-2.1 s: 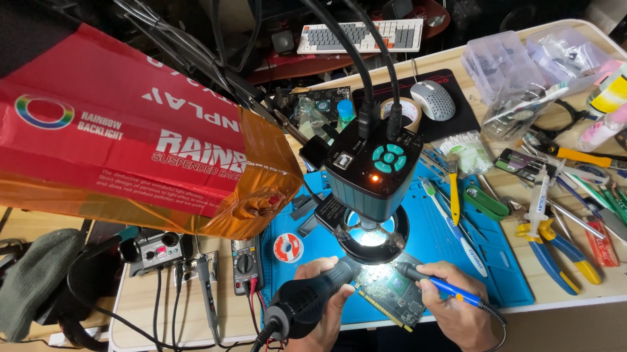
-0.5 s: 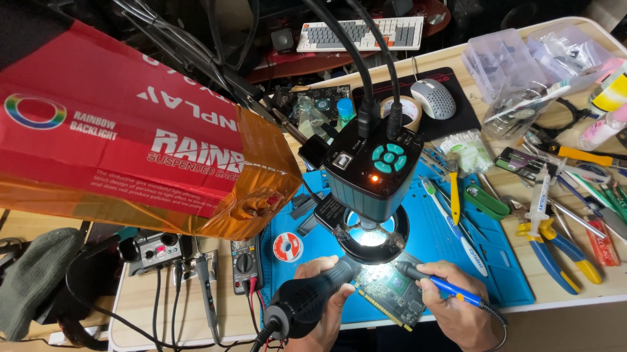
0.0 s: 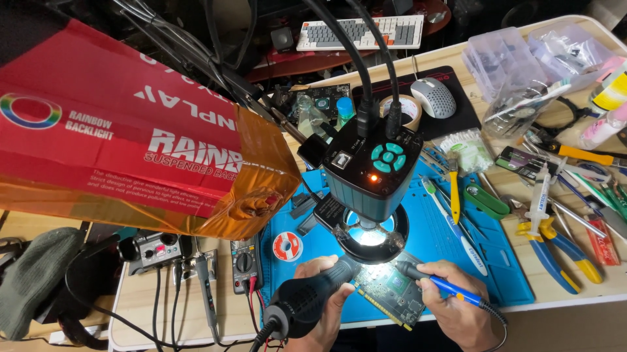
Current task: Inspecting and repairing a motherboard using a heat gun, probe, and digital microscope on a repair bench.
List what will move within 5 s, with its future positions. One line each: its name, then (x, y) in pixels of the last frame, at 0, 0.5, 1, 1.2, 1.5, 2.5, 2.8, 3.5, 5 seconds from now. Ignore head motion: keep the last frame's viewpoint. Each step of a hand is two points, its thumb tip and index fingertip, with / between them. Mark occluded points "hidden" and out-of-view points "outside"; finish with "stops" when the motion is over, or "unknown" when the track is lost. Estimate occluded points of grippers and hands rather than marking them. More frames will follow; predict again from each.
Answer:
black heat gun: (310, 294) (310, 295) (308, 295) (306, 295) (303, 297) (267, 333) (270, 328) (244, 334) (35, 346)
left hand: (349, 288)/(336, 263) (348, 287)/(336, 263) (346, 287)/(335, 265) (346, 288)/(335, 266) (345, 288)/(333, 265) outside/(240, 332) (275, 346)/(247, 326) outside/(218, 339) outside/(26, 340)

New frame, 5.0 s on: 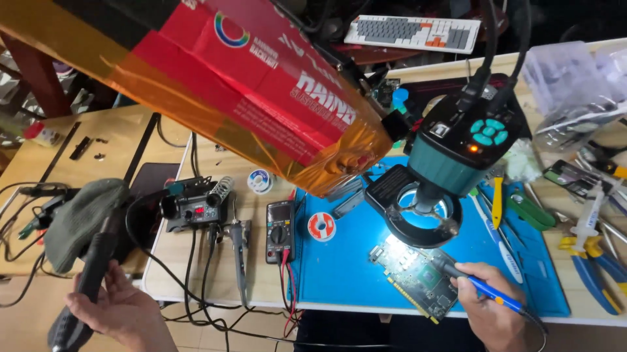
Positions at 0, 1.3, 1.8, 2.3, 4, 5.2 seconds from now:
black heat gun: (90, 282) (165, 221) (163, 220) (172, 228) stops
blue soldering iron: (482, 286) (489, 286) (494, 285) (493, 288) (469, 289) (462, 303)
left hand: (70, 300)/(79, 276) (132, 243)/(158, 231) (133, 242)/(158, 227) (142, 245)/(137, 241) outside (445, 336)/(440, 295)
right hand: (462, 277)/(459, 266) (467, 273)/(464, 263) (474, 271)/(473, 263) (472, 273)/(473, 265) (450, 274)/(445, 267) (439, 288)/(437, 276)

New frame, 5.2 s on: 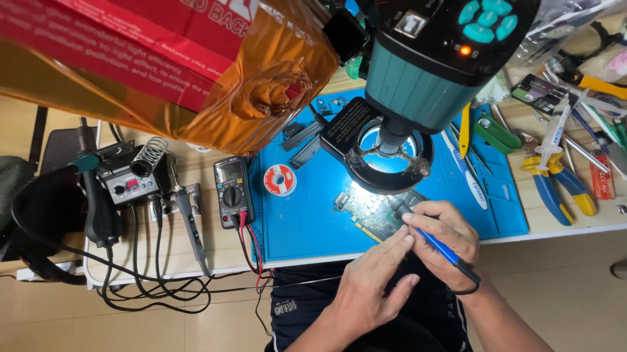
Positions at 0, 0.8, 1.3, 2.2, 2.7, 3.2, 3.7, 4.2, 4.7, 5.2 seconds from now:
left hand: (416, 276)/(409, 238) (427, 278)/(421, 237) (420, 267)/(424, 241) (423, 268)/(424, 242) (426, 278)/(424, 244) (423, 277)/(424, 244) (428, 273)/(425, 243) (433, 277)/(427, 241) (429, 275)/(424, 238) (428, 275)/(424, 237)

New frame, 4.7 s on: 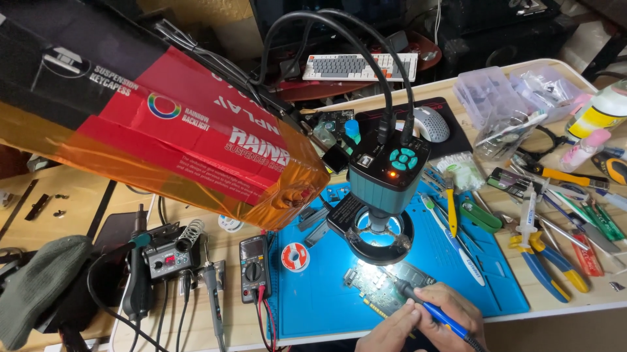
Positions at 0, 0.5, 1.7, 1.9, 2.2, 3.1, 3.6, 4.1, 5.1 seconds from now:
blue soldering iron: (433, 311) (433, 310) (411, 330) (407, 333) (400, 332) (379, 319) (374, 317) (372, 319) (361, 326)
teal-handled tweezers: (460, 229) (460, 229) (460, 229) (460, 229) (460, 229) (460, 229) (475, 231) (489, 234) (503, 236)
left hand: (428, 345)/(422, 309) (428, 346)/(422, 309) (397, 316)/(401, 300) (397, 316)/(396, 299) (396, 316)/(393, 298) (386, 308)/(380, 290) (384, 303)/(377, 286) (383, 303)/(376, 289) (375, 315)/(365, 296)
right hand: (413, 305)/(415, 292) (413, 305)/(416, 292) (396, 333)/(405, 310) (386, 335)/(401, 308) (380, 339)/(397, 305) (468, 245)/(465, 233) (468, 237)/(469, 230) (515, 239)/(500, 229) (494, 253)/(480, 255)

